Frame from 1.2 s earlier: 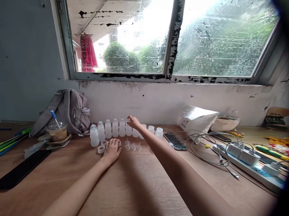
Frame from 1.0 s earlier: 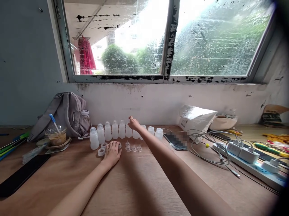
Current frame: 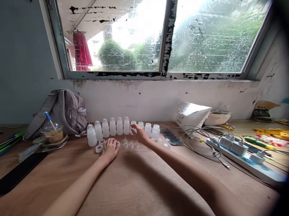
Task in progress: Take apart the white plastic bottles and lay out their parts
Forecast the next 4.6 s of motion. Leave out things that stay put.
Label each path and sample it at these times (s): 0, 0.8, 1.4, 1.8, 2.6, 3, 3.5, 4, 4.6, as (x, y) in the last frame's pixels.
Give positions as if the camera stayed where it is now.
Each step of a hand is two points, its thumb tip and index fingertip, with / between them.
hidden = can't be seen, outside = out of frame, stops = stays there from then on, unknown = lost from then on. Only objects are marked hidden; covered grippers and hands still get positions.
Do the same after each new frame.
white screw collar ring: (117, 144) (127, 152) (128, 157) (129, 156) (131, 154) (133, 154) (134, 152) (134, 152) (135, 149)
clear silicone nipple: (137, 145) hidden hidden hidden (132, 153) (133, 152) (133, 152) (133, 151) (132, 148)
left hand: (118, 146)/(118, 144) (128, 155)/(127, 147) (130, 163)/(134, 150) (131, 163)/(134, 150) (131, 148)/(132, 150) (132, 148)/(134, 150) (132, 152)/(133, 149) (132, 155)/(133, 153) (130, 146)/(129, 144)
right hand: (133, 130)/(130, 126) (135, 152)/(131, 151) (136, 151)/(132, 150) (135, 152)/(132, 151) (134, 154)/(132, 151) (136, 150)/(136, 149) (136, 150)/(137, 149) (136, 151)/(136, 150) (134, 147)/(136, 147)

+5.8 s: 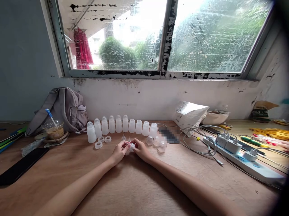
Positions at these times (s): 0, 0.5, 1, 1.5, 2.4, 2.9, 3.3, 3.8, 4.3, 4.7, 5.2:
white plastic baby bottle: (132, 126) (132, 126) (133, 134) (136, 145) (134, 147) (137, 146) (138, 147) (140, 148) (143, 147) (138, 150) (135, 154)
white screw collar ring: (131, 147) (124, 141) (123, 140) (124, 140) (125, 144) (127, 142) (128, 143) (129, 143) (132, 145) (127, 148) (127, 147)
clear silicone nipple: (129, 146) (121, 141) hidden hidden hidden hidden hidden hidden hidden hidden hidden
left hand: (130, 144)/(131, 144) (122, 139)/(123, 140) (120, 137)/(122, 143) (122, 139)/(123, 141) (123, 139)/(123, 146) (124, 140)/(125, 138) (125, 141)/(126, 141) (129, 147)/(129, 140) (132, 153)/(133, 145) (128, 151)/(128, 145) (122, 151)/(124, 150)
right hand: (131, 146)/(131, 145) (133, 128)/(133, 123) (134, 130)/(134, 130) (134, 150)/(136, 139) (133, 153)/(133, 142) (135, 151)/(135, 141) (138, 143)/(138, 145) (140, 141)/(137, 146) (142, 142)/(141, 145) (137, 157)/(135, 149) (134, 149)/(137, 152)

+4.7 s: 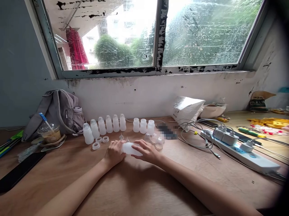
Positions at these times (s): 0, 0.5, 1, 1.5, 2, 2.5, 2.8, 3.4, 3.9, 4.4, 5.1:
white plastic baby bottle: (134, 149) (131, 154) (132, 153) (132, 148) (126, 149) (126, 150) (127, 153) (126, 154) (128, 154) (128, 136) (129, 125)
white screw collar ring: (124, 148) (124, 146) (123, 144) (123, 143) (123, 138) (131, 141) (134, 146) (134, 150) (135, 152) (133, 128) hidden
clear silicone nipple: hidden hidden hidden (118, 139) (122, 132) (134, 137) (138, 144) (138, 147) hidden hidden hidden
clear plastic bottle cap: hidden hidden hidden hidden hidden (148, 140) (143, 140) (138, 148) (138, 151) (134, 124) (129, 116)
left hand: (125, 150)/(125, 144) (119, 151)/(121, 150) (120, 150)/(121, 150) (124, 147)/(121, 138) (127, 144)/(128, 142) (129, 146)/(130, 142) (130, 150)/(132, 145) (130, 153)/(132, 147) (132, 154)/(132, 148) (123, 149)/(123, 137) (108, 142)/(108, 138)
right hand: (134, 156)/(132, 148) (131, 148)/(134, 151) (132, 148)/(133, 151) (136, 141)/(131, 148) (141, 141)/(141, 142) (151, 140)/(151, 138) (147, 137)/(146, 137) (142, 144)/(144, 145) (141, 147)/(143, 147) (134, 125)/(135, 124) (128, 117)/(128, 115)

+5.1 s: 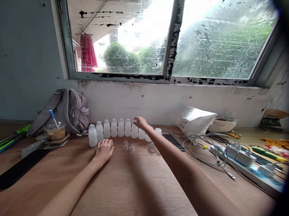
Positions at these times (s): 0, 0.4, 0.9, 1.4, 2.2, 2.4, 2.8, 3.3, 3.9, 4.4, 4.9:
white screw collar ring: (110, 143) (110, 143) (116, 147) (122, 151) (128, 156) (127, 157) (127, 157) (127, 159) (128, 156) (131, 154) (131, 152)
clear silicone nipple: (132, 148) (132, 148) (132, 148) (131, 149) hidden hidden hidden hidden (129, 154) (131, 153) (130, 151)
left hand: (112, 146)/(113, 142) (112, 147)/(112, 143) (116, 149)/(115, 148) (123, 154)/(122, 153) (128, 161)/(131, 153) (128, 162)/(130, 153) (128, 162)/(130, 152) (128, 156)/(128, 156) (127, 149)/(127, 149) (126, 154)/(131, 151) (128, 153)/(130, 151)
right hand: (134, 123)/(134, 120) (134, 122)/(134, 119) (133, 126)/(131, 123) (132, 150)/(132, 148) (133, 151)/(130, 150) (133, 150)/(130, 150) (133, 151)/(130, 150) (132, 152)/(129, 151) (131, 154)/(129, 152) (133, 152)/(133, 150) (134, 150)/(134, 149)

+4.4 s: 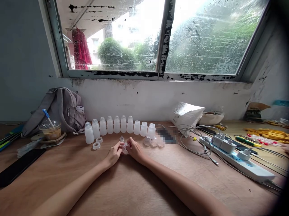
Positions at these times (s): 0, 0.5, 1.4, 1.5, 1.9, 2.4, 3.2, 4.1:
white plastic baby bottle: (137, 128) (137, 128) (137, 128) (137, 128) (137, 126) (137, 141) (125, 146) (126, 145)
white screw collar ring: (126, 148) (126, 146) (123, 143) (122, 143) stops
clear silicone nipple: (126, 147) (125, 146) (120, 143) (119, 143) hidden hidden hidden hidden
left hand: (122, 149)/(126, 146) (124, 148)/(125, 145) (121, 142)/(120, 143) (120, 141)/(120, 142) (120, 142)/(119, 139) (119, 141)/(120, 140) (117, 139)/(117, 141) (116, 140)/(115, 134)
right hand: (128, 146)/(128, 145) (130, 145)/(129, 144) (127, 144)/(126, 140) (129, 142)/(128, 137) (137, 129)/(138, 122) (134, 132)/(135, 131) (126, 151)/(125, 139) (127, 151)/(127, 141)

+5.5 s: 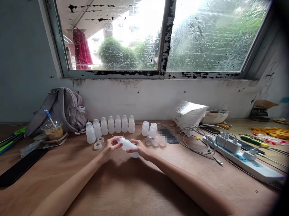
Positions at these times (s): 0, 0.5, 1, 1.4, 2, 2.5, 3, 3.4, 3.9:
white plastic baby bottle: (131, 148) (127, 149) (119, 146) (121, 149) (122, 151) (122, 152) (123, 151) (132, 129) (138, 126)
white screw collar ring: (123, 142) (123, 139) (123, 137) (128, 142) (130, 145) (130, 146) (129, 144) (136, 123) hidden
clear silicone nipple: hidden (120, 132) (125, 132) (131, 138) (134, 142) hidden hidden hidden hidden
clear plastic bottle cap: hidden hidden (150, 136) (140, 134) (134, 142) (133, 144) (132, 141) (138, 120) (139, 118)
left hand: (123, 143)/(124, 138) (124, 142)/(127, 142) (122, 141)/(122, 139) (125, 145)/(126, 144) (126, 149)/(128, 145) (127, 150)/(127, 148) (127, 149)/(126, 146) (127, 152)/(126, 140) (125, 152)/(125, 145)
right hand: (128, 150)/(128, 148) (128, 142)/(123, 152) (150, 139)/(148, 136) (142, 131)/(144, 133) (138, 139)/(139, 141) (136, 141)/(138, 142) (134, 141)/(134, 141) (137, 122)/(136, 118) (138, 119)/(139, 116)

